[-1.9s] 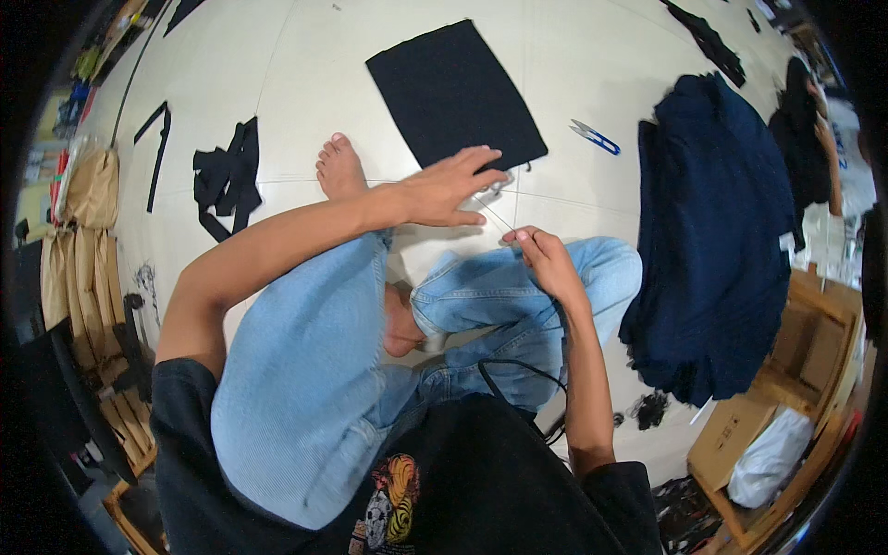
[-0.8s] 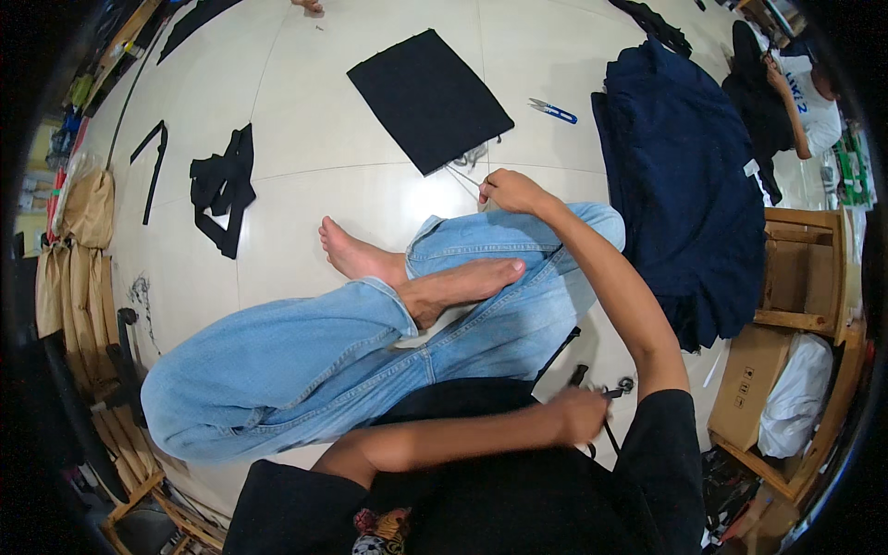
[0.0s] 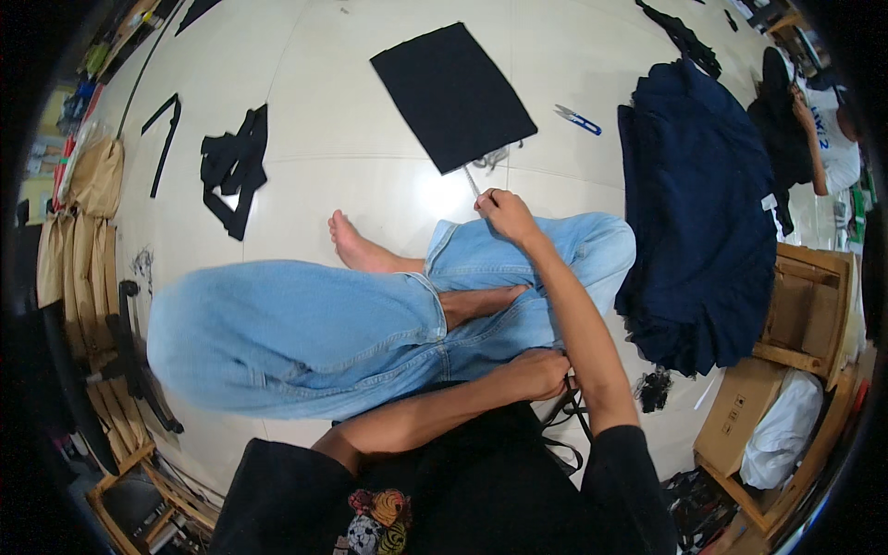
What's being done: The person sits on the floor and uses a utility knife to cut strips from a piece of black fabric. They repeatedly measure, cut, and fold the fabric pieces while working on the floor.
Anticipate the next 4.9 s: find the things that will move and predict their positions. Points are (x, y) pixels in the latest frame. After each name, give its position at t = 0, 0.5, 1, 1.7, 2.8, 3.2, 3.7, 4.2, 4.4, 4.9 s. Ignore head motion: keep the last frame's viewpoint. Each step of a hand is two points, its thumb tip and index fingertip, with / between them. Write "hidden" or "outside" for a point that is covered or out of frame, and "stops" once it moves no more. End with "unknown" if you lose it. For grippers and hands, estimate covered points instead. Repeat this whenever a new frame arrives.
black thread: (473, 186) (490, 184) (476, 194) (476, 194) (455, 214) (470, 176) (464, 165) (471, 183) (464, 178) (464, 206)
left hand: (571, 384)/(567, 367) (542, 385)/(557, 371) (539, 421)/(557, 406) (560, 359)/(591, 336) (462, 173)/(467, 187) (458, 178)/(461, 192) (453, 149)/(479, 175) (450, 159)/(455, 151) (453, 123)/(441, 98) (448, 120)/(431, 90)
right hand: (481, 199)/(481, 207) (511, 184)/(507, 186) (644, 260)/(647, 270) (508, 177)/(509, 173) (451, 217)/(443, 233) (482, 168)/(483, 175) (506, 157)/(479, 152) (474, 186)/(476, 193) (461, 187)/(465, 184) (476, 227)/(471, 212)

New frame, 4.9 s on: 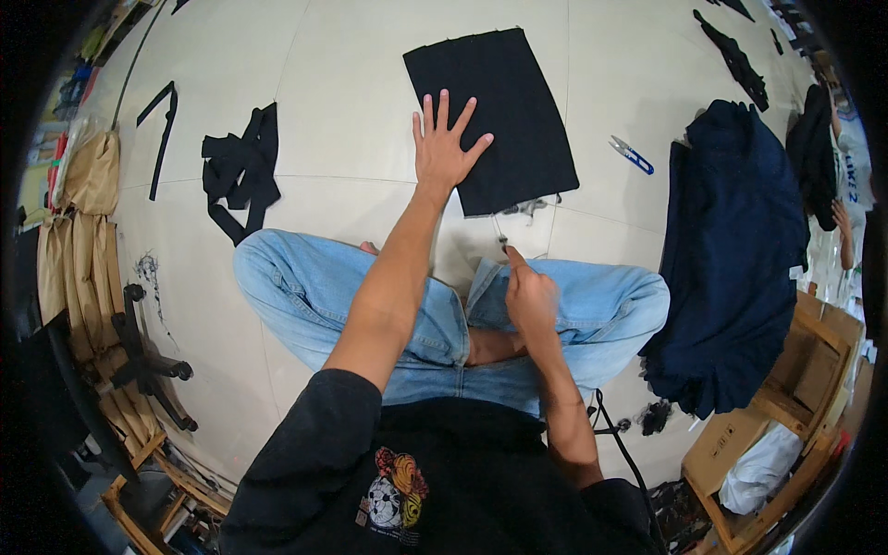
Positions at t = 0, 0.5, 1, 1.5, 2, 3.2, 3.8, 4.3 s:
black rectangular fabric panel: (497, 121) (492, 123) (486, 126) (494, 130) (493, 130) (486, 137) (494, 146) (495, 149)
black thread: (504, 244) (549, 395) (536, 201) (511, 289) (548, 425) (507, 257) (529, 338) (551, 430)
right hand: (515, 269)/(510, 251) (556, 413)/(550, 394) (505, 201)/(498, 171) (509, 304)/(506, 274) (549, 432)/(537, 401) (504, 242)/(464, 244) (517, 336)/(519, 313) (545, 435)/(543, 401)

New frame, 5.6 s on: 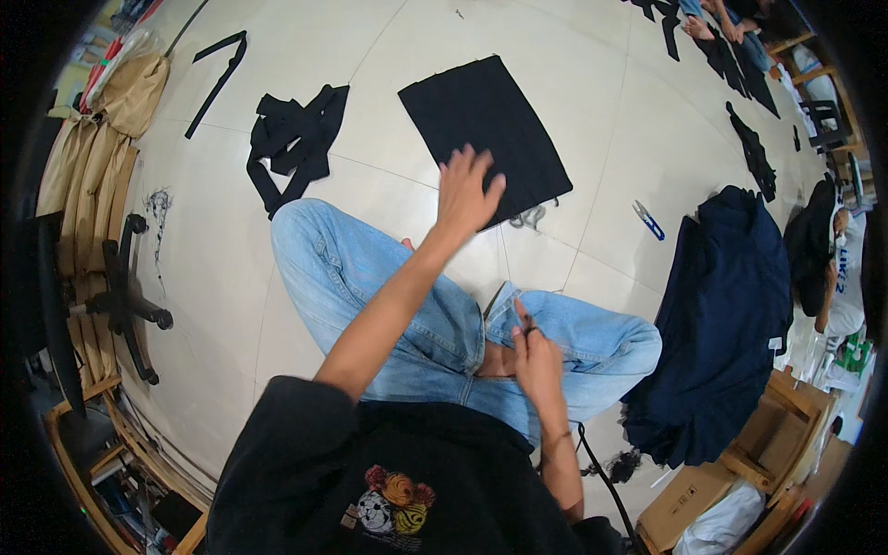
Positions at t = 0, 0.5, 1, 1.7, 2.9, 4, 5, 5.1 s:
black rectangular fabric panel: (487, 140) (486, 152) (485, 161) (480, 159) hidden (485, 162) stops
black thread: (529, 329) (526, 418) (559, 492) hidden (509, 324) hidden (602, 330) (598, 329)
right hand: (518, 330)/(517, 316) (524, 427)/(518, 388) (551, 497)/(547, 469) (541, 311)/(548, 337) (504, 335)/(501, 304) (530, 452)/(537, 439) (636, 316)/(581, 308) (630, 316)/(577, 306)

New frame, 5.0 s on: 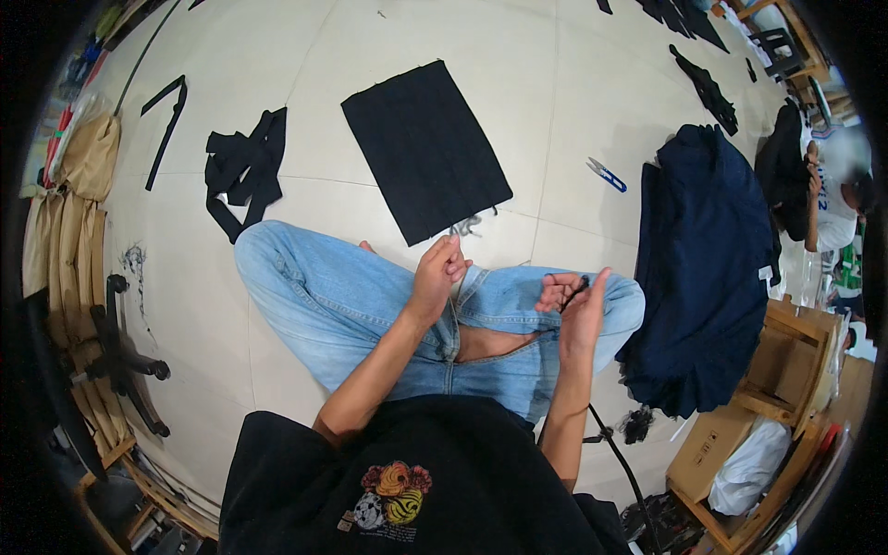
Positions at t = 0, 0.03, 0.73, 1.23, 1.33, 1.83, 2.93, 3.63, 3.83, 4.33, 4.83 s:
black thread: (574, 293) (571, 293) (528, 299) (492, 264) (494, 264) (483, 292) (478, 276) (479, 319) (477, 286) (479, 316) (460, 326)
left hand: (470, 255)/(476, 268) (469, 253)/(475, 265) (518, 310)/(512, 306) (484, 264)/(478, 264) (483, 263)/(479, 257) (483, 300)/(489, 288) (462, 284)/(472, 274) (464, 314)/(466, 309) (466, 300)/(466, 286) (468, 316)/(458, 298) (460, 327)/(454, 307)
right hand: (607, 272)/(549, 275) (601, 274)/(545, 274) (541, 286)/(517, 278) (522, 307)/(526, 295) (492, 304)/(497, 292) (496, 284)/(496, 296) (471, 317)/(474, 321) (483, 297)/(480, 303) (464, 322)/(460, 330) (470, 317)/(464, 330) (473, 311)/(467, 323)

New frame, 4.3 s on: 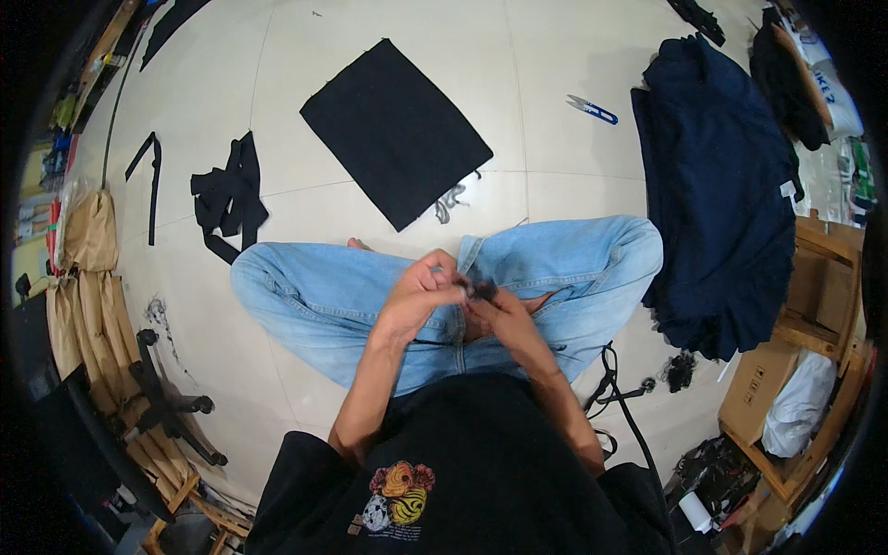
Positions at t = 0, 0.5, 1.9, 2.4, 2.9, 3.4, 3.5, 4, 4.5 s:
black thread: (479, 290) (461, 304) (444, 279) (455, 309) (450, 299) (456, 293) (462, 295) (475, 296) (654, 405)
left hand: (466, 292)/(451, 276) (461, 305)/(451, 285) (444, 289)/(425, 279) (454, 325)/(436, 307) (436, 298)/(426, 287) (454, 301)/(447, 283) (462, 300)/(457, 280) (473, 302)/(466, 283) (480, 304)/(485, 267)
right hand: (471, 292)/(467, 306) (472, 285)/(469, 299) (446, 322)/(447, 333) (462, 313)/(460, 330) (458, 322)/(458, 334) (460, 305)/(461, 306) (468, 300)/(467, 293) (483, 304)/(477, 287) (651, 424)/(658, 410)

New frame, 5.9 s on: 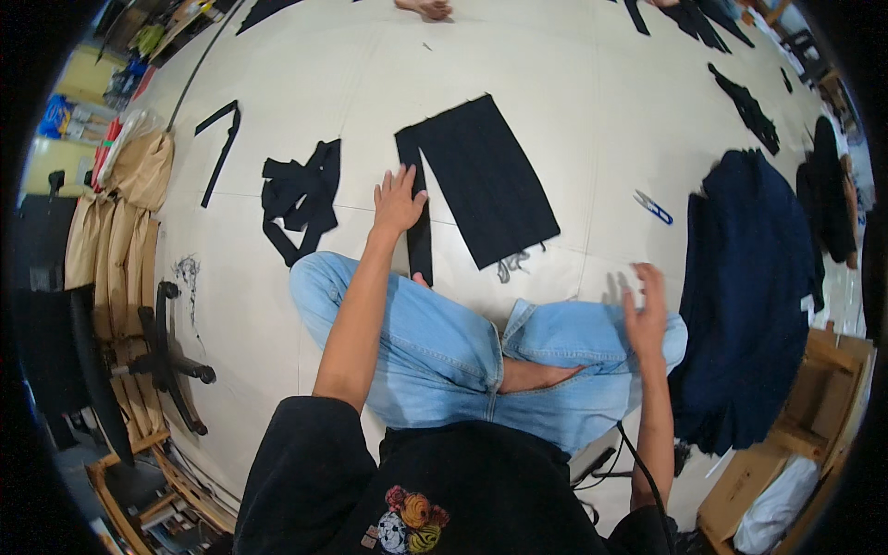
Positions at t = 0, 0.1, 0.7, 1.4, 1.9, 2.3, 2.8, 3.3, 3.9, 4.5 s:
blue thread snips: (655, 208) (655, 208) (655, 208) (650, 209) (613, 169) (420, 168) (402, 149) (526, 224) (582, 273) (659, 280)
black fabric strip: (418, 215) (415, 213) (405, 212) (405, 219) (416, 221) (416, 220) (417, 221) (421, 223) (304, 190) hidden
left hand: (421, 198)/(406, 172) (415, 194)/(398, 175) (383, 176)/(360, 167) (389, 150)/(387, 131) (405, 152)/(399, 148) (402, 150)/(398, 148) (401, 150)/(399, 149) (404, 156)/(396, 150) (283, 181)/(248, 165) (471, 221)/(454, 193)
right hand: (633, 294)/(639, 272) (605, 294)/(606, 269) (602, 290)/(608, 270) (656, 237)/(661, 219) (617, 185)/(620, 180) (438, 158)/(425, 175) (420, 142)/(416, 159) (543, 228)/(538, 247) (591, 269)/(580, 279) (596, 262)/(601, 238)

